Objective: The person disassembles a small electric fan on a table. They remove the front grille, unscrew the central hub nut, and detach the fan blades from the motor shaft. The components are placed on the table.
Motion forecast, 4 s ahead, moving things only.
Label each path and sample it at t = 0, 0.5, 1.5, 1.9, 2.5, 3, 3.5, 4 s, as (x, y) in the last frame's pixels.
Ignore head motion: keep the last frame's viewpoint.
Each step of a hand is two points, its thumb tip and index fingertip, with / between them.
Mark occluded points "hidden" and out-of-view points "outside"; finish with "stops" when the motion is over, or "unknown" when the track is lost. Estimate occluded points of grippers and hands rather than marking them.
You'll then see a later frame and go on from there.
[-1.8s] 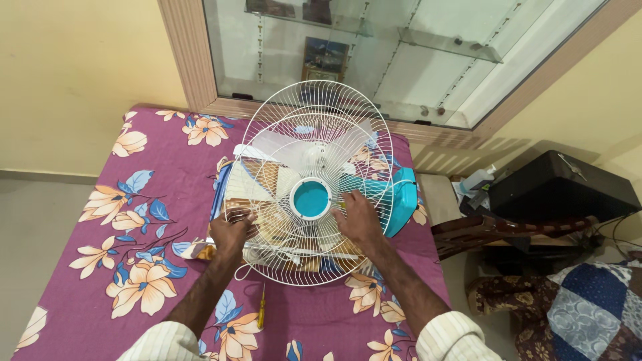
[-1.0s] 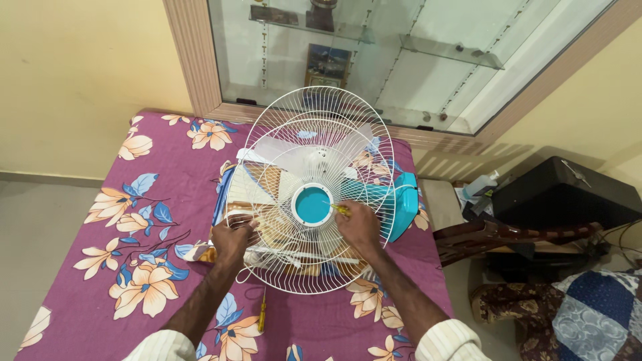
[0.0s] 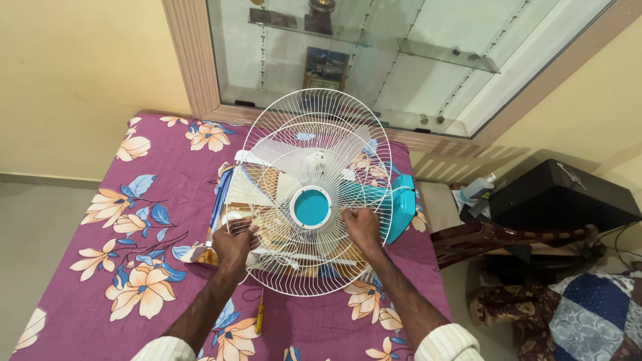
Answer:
white wire front fan grille: (311, 208) (311, 210) (309, 218) (297, 214) (296, 220) (304, 220) stops
yellow-handled screwdriver: (343, 212) (330, 207) (320, 223) (322, 216) (306, 212) (318, 209) (320, 201) hidden
round teal grille cap: (311, 208) (311, 210) (308, 218) (297, 214) (295, 220) (303, 219) stops
left hand: (254, 227)/(250, 221) (254, 229)/(250, 224) (247, 234)/(242, 231) (236, 235)/(232, 231) (236, 246)/(233, 242) (245, 245)/(241, 240) (252, 246)/(245, 240) (250, 241)/(246, 234)
right hand: (344, 209)/(343, 221) (328, 213)/(333, 214) (325, 229)/(327, 218) (324, 221)/(324, 211) (302, 219)/(300, 211) (311, 214)/(313, 207) (314, 204)/(316, 203) (301, 198)/(308, 197)

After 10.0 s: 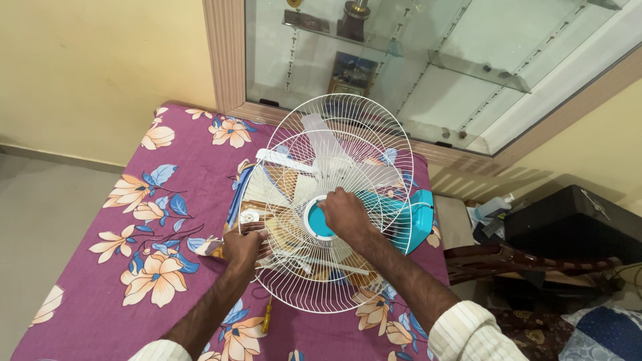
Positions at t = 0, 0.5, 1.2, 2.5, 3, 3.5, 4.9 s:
white wire front fan grille: (325, 219) (324, 218) (324, 218) (338, 187) (345, 191) (347, 187) (346, 185)
yellow-handled screwdriver: hidden hidden hidden hidden (355, 173) (361, 168) (339, 162)
round teal grille cap: (321, 220) (322, 219) (323, 219) (336, 187) (344, 191) stops
left hand: (264, 233)/(261, 225) (263, 234)/(261, 227) (265, 234)/(262, 227) (277, 206)/(275, 200) (284, 208)/(283, 202) (288, 206)/(286, 199) (289, 203)/(287, 198)
right hand: (320, 208)/(333, 208) (335, 206)/(326, 200) (333, 202)/(330, 199) (344, 168)/(349, 173) (353, 176)/(354, 168) (356, 168)/(355, 166) (336, 169)/(345, 166)

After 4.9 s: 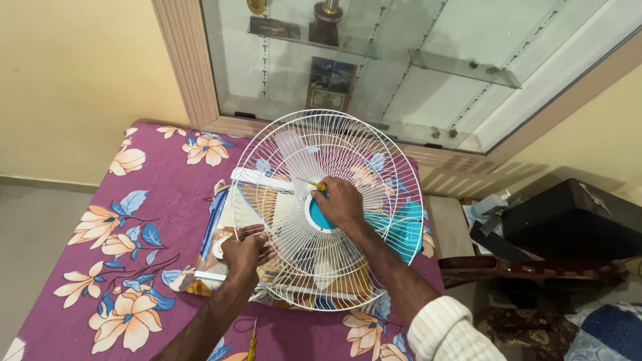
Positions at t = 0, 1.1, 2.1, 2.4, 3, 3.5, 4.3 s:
yellow-handled screwdriver: (316, 186) (317, 191) (345, 211) (353, 220) (345, 222) stops
right hand: (313, 194)/(323, 188) (319, 199)/(325, 194) (340, 213)/(339, 216) (344, 224)/(346, 219) (338, 224)/(339, 221) stops

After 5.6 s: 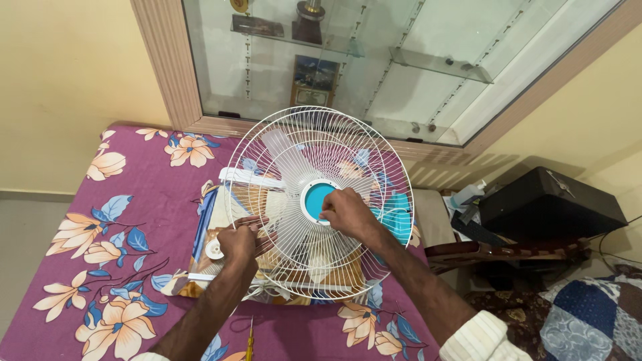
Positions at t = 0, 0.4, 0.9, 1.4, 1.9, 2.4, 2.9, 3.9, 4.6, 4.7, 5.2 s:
white wire front fan grille: (321, 202) (321, 202) (321, 200) (320, 200) (319, 200) (319, 198) (317, 202) (309, 210) (313, 228) (314, 229) (319, 220)
yellow-handled screwdriver: (326, 210) hidden hidden hidden (333, 211) (336, 221) (341, 226) (379, 222) (307, 245) (309, 244) (324, 233)
round teal grille cap: (318, 201) (319, 200) (316, 198) (317, 199) (313, 251) stops
left hand: (253, 228)/(258, 219) (252, 228)/(257, 219) (252, 229)/(257, 218) (251, 229)/(256, 218) (251, 231)/(254, 218) (252, 228)/(254, 218) (248, 234)/(250, 222) (233, 245)/(235, 233) (232, 256)/(236, 244) (234, 256)/(238, 244) (237, 248)/(242, 237)
right hand: (321, 215)/(325, 213) (331, 232)/(326, 222) (325, 221)/(315, 212) (333, 223)/(324, 216) (335, 217)/(335, 210) (328, 231)/(330, 224) (335, 235)/(335, 226) (367, 220)/(370, 212) (295, 255)/(306, 254) (298, 257)/(307, 258) (309, 246)/(310, 237)

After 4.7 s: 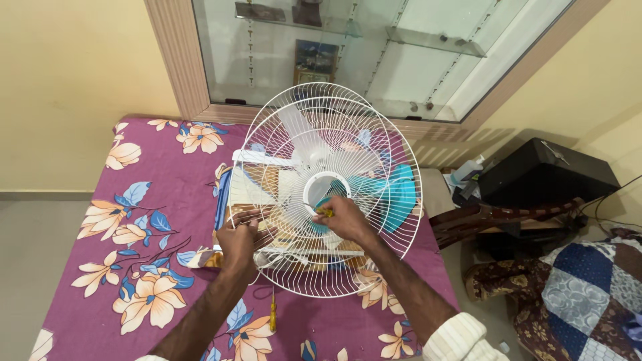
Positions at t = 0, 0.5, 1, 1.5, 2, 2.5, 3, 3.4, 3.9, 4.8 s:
white wire front fan grille: (326, 195) (330, 186) (336, 175) (325, 181) (300, 185) (232, 201) (141, 224) (115, 229) (135, 224) (137, 229)
yellow-handled screwdriver: (321, 211) (335, 199) (332, 196) (329, 207) (322, 208) (296, 207) (248, 203) (230, 219) (224, 234) (210, 232)
left hand: (254, 221)/(257, 211) (258, 213)/(261, 204) (266, 205)/(269, 194) (257, 212)/(258, 203) (232, 230)/(234, 217) (144, 248)/(163, 249) (29, 300)/(79, 290) outside/(42, 300) (66, 266)/(76, 265) (108, 271)/(83, 279)
right hand: (312, 222)/(320, 223) (322, 211)/(321, 204) (328, 201)/(325, 195) (324, 206)/(321, 196) (317, 209)/(311, 202) (287, 210)/(286, 201) (235, 214)/(244, 208) (218, 227)/(222, 224) (213, 239)/(221, 237) (194, 234)/(200, 228)

